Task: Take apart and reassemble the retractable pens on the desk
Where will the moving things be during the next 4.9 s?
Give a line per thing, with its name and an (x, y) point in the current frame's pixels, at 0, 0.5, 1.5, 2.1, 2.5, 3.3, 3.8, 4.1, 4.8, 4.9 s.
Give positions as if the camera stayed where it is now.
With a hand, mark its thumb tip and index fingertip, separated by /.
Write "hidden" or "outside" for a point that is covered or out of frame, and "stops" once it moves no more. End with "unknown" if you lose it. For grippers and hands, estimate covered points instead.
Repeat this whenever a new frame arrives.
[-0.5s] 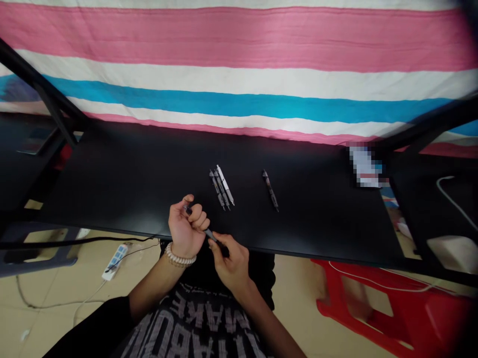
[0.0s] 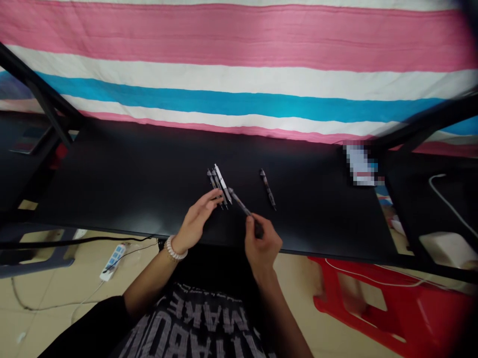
dark gray retractable pen: (245, 209) (261, 198) stops
white retractable pen: (223, 184) (223, 184) (216, 214) (215, 213) (213, 209) (210, 212) (206, 208) (217, 213) stops
left hand: (213, 202)/(220, 191) (224, 218)/(228, 199) (206, 196)/(209, 190) (204, 196)/(206, 195) (198, 193)/(199, 193) (198, 195)/(198, 195) (192, 193)/(191, 191) (204, 196)/(205, 195) stops
right hand: (250, 218)/(249, 214) (228, 202)/(222, 194) (228, 230)/(217, 232) (231, 236)/(227, 227) (233, 223)/(230, 212) (229, 232)/(228, 224) (237, 231)/(234, 227) (233, 229)/(228, 227) (229, 226)/(229, 220) (229, 226)/(227, 222)

